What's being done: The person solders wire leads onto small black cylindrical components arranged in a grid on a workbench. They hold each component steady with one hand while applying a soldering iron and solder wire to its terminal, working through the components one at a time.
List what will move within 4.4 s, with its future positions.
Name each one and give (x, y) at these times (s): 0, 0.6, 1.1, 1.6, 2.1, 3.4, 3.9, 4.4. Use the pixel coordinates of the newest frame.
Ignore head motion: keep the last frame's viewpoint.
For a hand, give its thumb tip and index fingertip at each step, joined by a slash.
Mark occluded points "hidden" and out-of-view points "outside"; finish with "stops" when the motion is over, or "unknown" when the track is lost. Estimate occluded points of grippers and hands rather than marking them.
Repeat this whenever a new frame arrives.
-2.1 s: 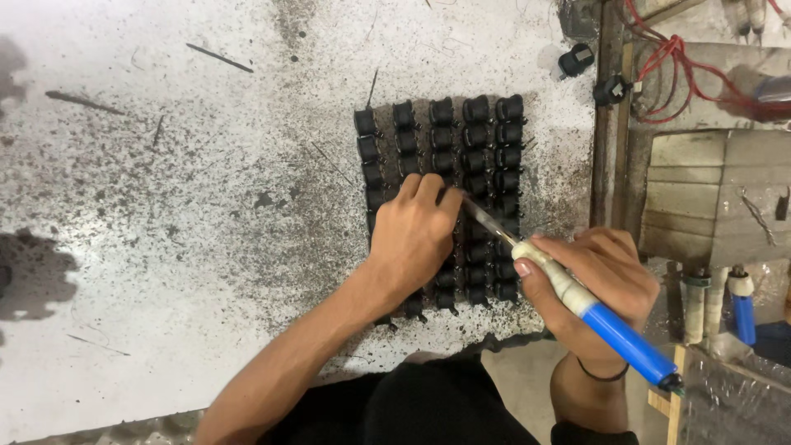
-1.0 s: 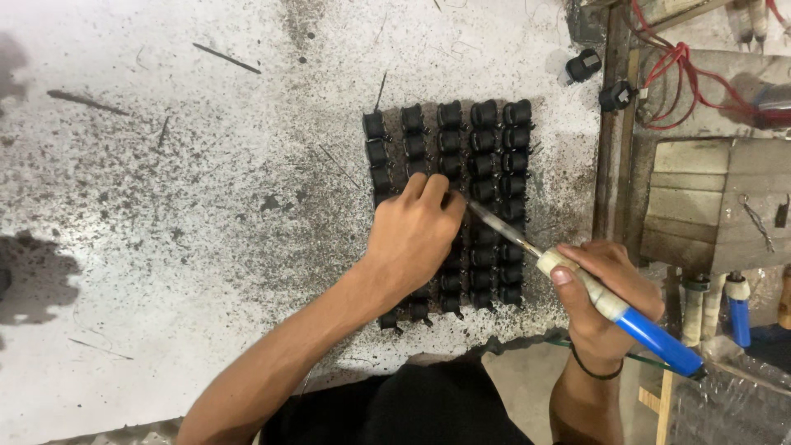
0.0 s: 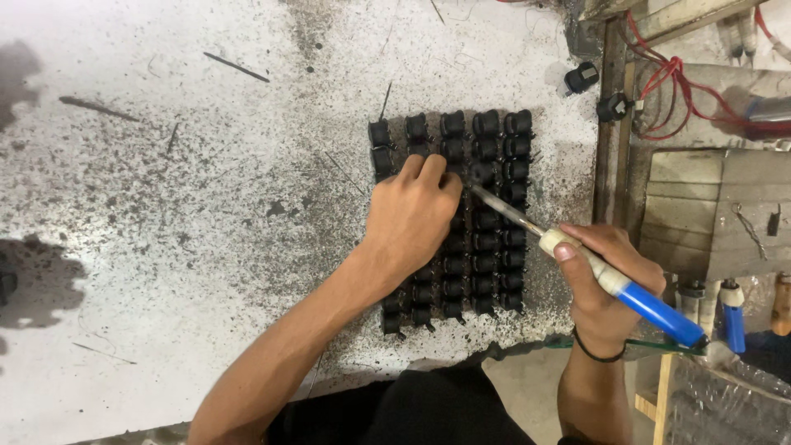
soldering iron with blue and cream handle: (587, 262) (592, 263) (599, 241) (598, 233) (607, 222) (604, 192) (583, 201) (565, 193)
thin solder wire: (318, 366) (316, 388) (320, 399) (329, 369) hidden (318, 376) (288, 392) (289, 396)
left hand: (437, 204)/(442, 191) (450, 207)/(457, 193) (443, 161)/(465, 131) (451, 187)/(455, 175) (451, 176)/(464, 156) (460, 146)/(466, 133) (395, 146)/(408, 129) (419, 150)/(425, 138)
right hand: (560, 244)/(570, 228) (547, 234)/(561, 223) (586, 226)/(584, 207) (571, 215)/(579, 197) (571, 212)/(585, 188) (561, 166)/(571, 155) (571, 186)/(571, 167) (533, 180)/(541, 157)

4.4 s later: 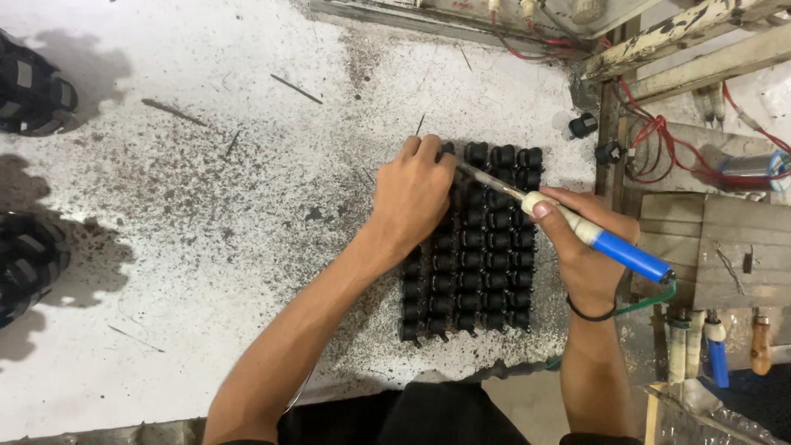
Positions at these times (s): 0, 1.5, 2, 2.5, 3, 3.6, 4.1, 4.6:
soldering iron with blue and cream handle: (565, 219) (575, 252) (566, 245) (572, 239) (573, 217) (582, 182) (619, 168) (574, 272)
thin solder wire: (298, 396) hidden hidden hidden (316, 372) (314, 376) (315, 372) (452, 204)
left hand: (437, 175)/(442, 165) (433, 204)/(443, 187) (438, 204)/(445, 192) (440, 193)/(448, 177) (432, 177)/(438, 167) (436, 173)/(438, 163) (428, 165)/(436, 153) (429, 221)/(441, 203)
right hand: (539, 206)/(545, 187) (552, 234)/(559, 221) (534, 227)/(545, 212) (543, 224)/(552, 206) (552, 207)/(557, 186) (539, 174)/(548, 156) (575, 151)/(575, 142) (563, 262)/(562, 246)

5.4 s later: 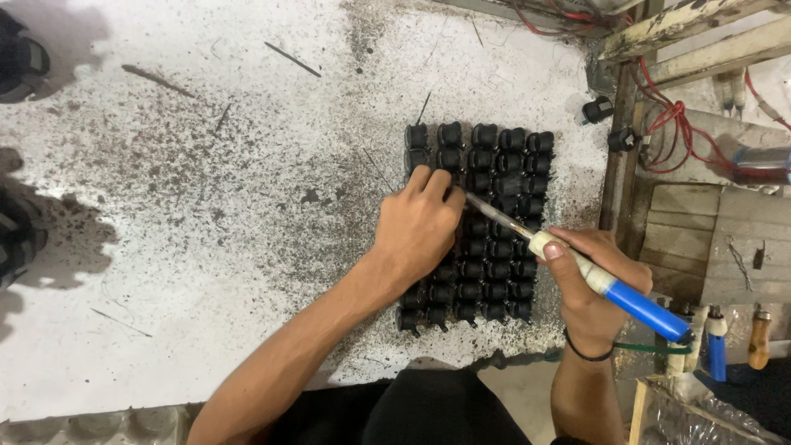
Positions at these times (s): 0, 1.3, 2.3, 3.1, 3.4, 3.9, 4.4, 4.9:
soldering iron with blue and cream handle: (577, 263) (560, 304) (559, 324) (581, 339) (555, 354) (555, 353) (542, 366) (553, 368)
thin solder wire: hidden hidden (454, 241) (448, 227) (447, 267) (444, 272) (440, 277) (436, 283)
left hand: (442, 216)/(449, 202) (439, 241)/(449, 223) (432, 257)/(443, 241) (432, 242)/(434, 228) (427, 272)/(436, 261) (428, 286)/(441, 262) (435, 278)/(445, 261) (417, 298)/(427, 279)
right hand: (549, 243)/(558, 227) (530, 280)/(545, 261) (545, 311)/(550, 293) (556, 323)/(564, 298) (542, 345)/(551, 320) (533, 338)/(546, 316) (510, 342)/(529, 322) (535, 356)/(545, 331)

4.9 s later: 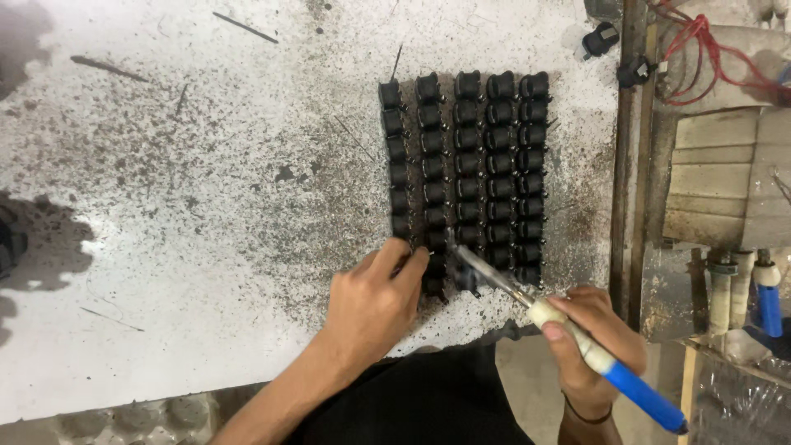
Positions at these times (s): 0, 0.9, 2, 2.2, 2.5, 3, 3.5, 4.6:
soldering iron with blue and cream handle: (569, 334) (558, 353) (594, 363) (590, 365) (591, 371) (567, 387) (552, 380) (555, 408)
thin solder wire: (431, 252) (330, 336) (328, 352) (324, 352) (314, 353) (295, 355) (316, 340) (308, 356)
left hand: (413, 271)/(421, 249) (424, 288)/(438, 256) (449, 294)/(439, 290) (444, 294)/(437, 292) (119, 259)/(101, 241) (412, 306)/(426, 276) (425, 306)/(435, 277) (411, 319)/(426, 298)
right hand: (547, 322)/(558, 294) (533, 338)/(549, 314) (581, 353)/(589, 328) (575, 357)/(581, 330) (575, 359)/(580, 333) (542, 371)/(553, 346) (532, 362)/(547, 338) (539, 395)/(550, 374)

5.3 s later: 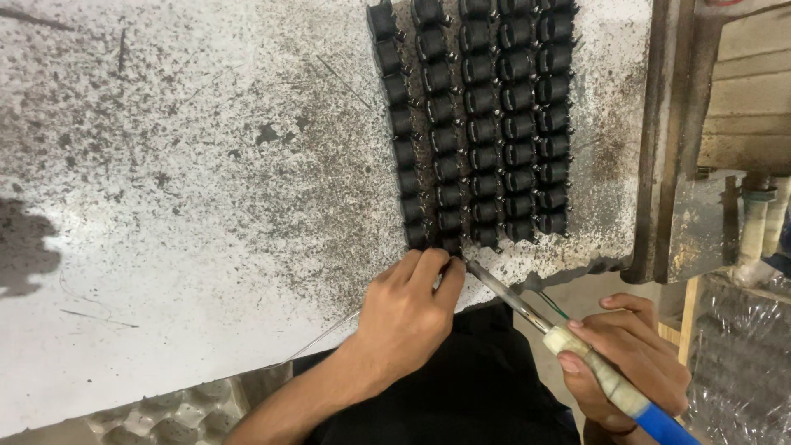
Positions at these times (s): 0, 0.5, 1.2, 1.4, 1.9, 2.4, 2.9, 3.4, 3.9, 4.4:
soldering iron with blue and cream handle: (587, 363) (580, 366) (563, 368) (561, 368) (553, 371) (551, 363) (582, 345) (568, 340) (545, 346) (576, 312)
thin solder wire: (328, 331) (338, 328) (294, 346) (295, 344) (301, 342) (304, 344) (299, 340) (300, 338) (307, 336) (421, 220)
left hand: (440, 294)/(453, 263) (448, 283)/(462, 259) (402, 298)/(410, 277) (405, 295)/(413, 271) (414, 293)/(421, 270) (420, 288)/(427, 262) (414, 286)/(418, 245) (407, 267)/(416, 246) (422, 270)/(425, 246) (379, 255)/(400, 213)
right hand: (563, 344)/(578, 323) (552, 344)/(571, 330) (541, 359)/(553, 330) (541, 361)/(555, 331) (531, 353)/(549, 331) (526, 349)/(543, 330) (564, 336)/(572, 306) (540, 326)/(551, 304) (515, 333)/(534, 313) (556, 303)/(566, 273)

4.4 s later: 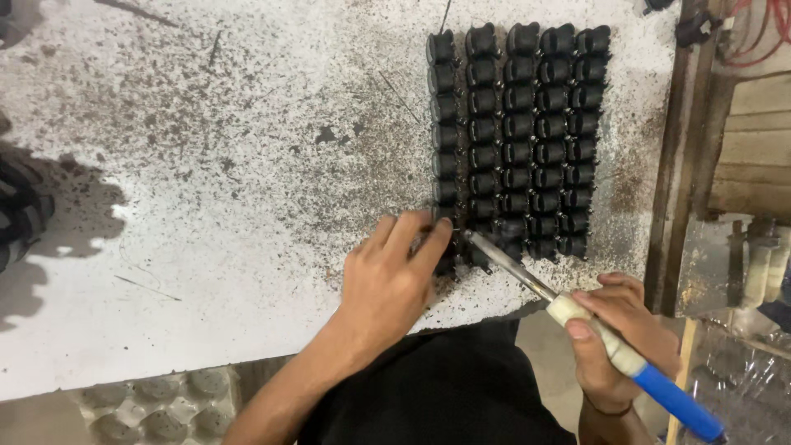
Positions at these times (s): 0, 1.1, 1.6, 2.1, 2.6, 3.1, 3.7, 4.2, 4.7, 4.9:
soldering iron with blue and cream handle: (593, 331) (605, 335) (592, 297) (585, 298) (585, 300) (587, 300) (598, 263) (589, 267) (608, 268) (601, 240)
thin solder wire: (457, 230) hidden (460, 204) hidden hidden hidden (463, 178) (466, 160) (471, 130) (474, 112)
left hand: (413, 259)/(440, 221) (424, 260)/(438, 234) (430, 227)/(442, 204) (439, 232)/(445, 214) (445, 230)/(449, 214) (447, 222)/(447, 209) (425, 201)/(439, 182) (446, 202)/(450, 185) (424, 201)/(446, 181) (414, 132)/(449, 98)
right hand: (574, 320)/(585, 294) (570, 306)/(583, 285) (572, 286)/(582, 265) (559, 278)/(577, 257) (554, 277)/(570, 258) (552, 280)/(571, 262) (575, 249)/(586, 227) (552, 242)/(574, 225) (567, 238)/(583, 222) (578, 225)/(588, 206)

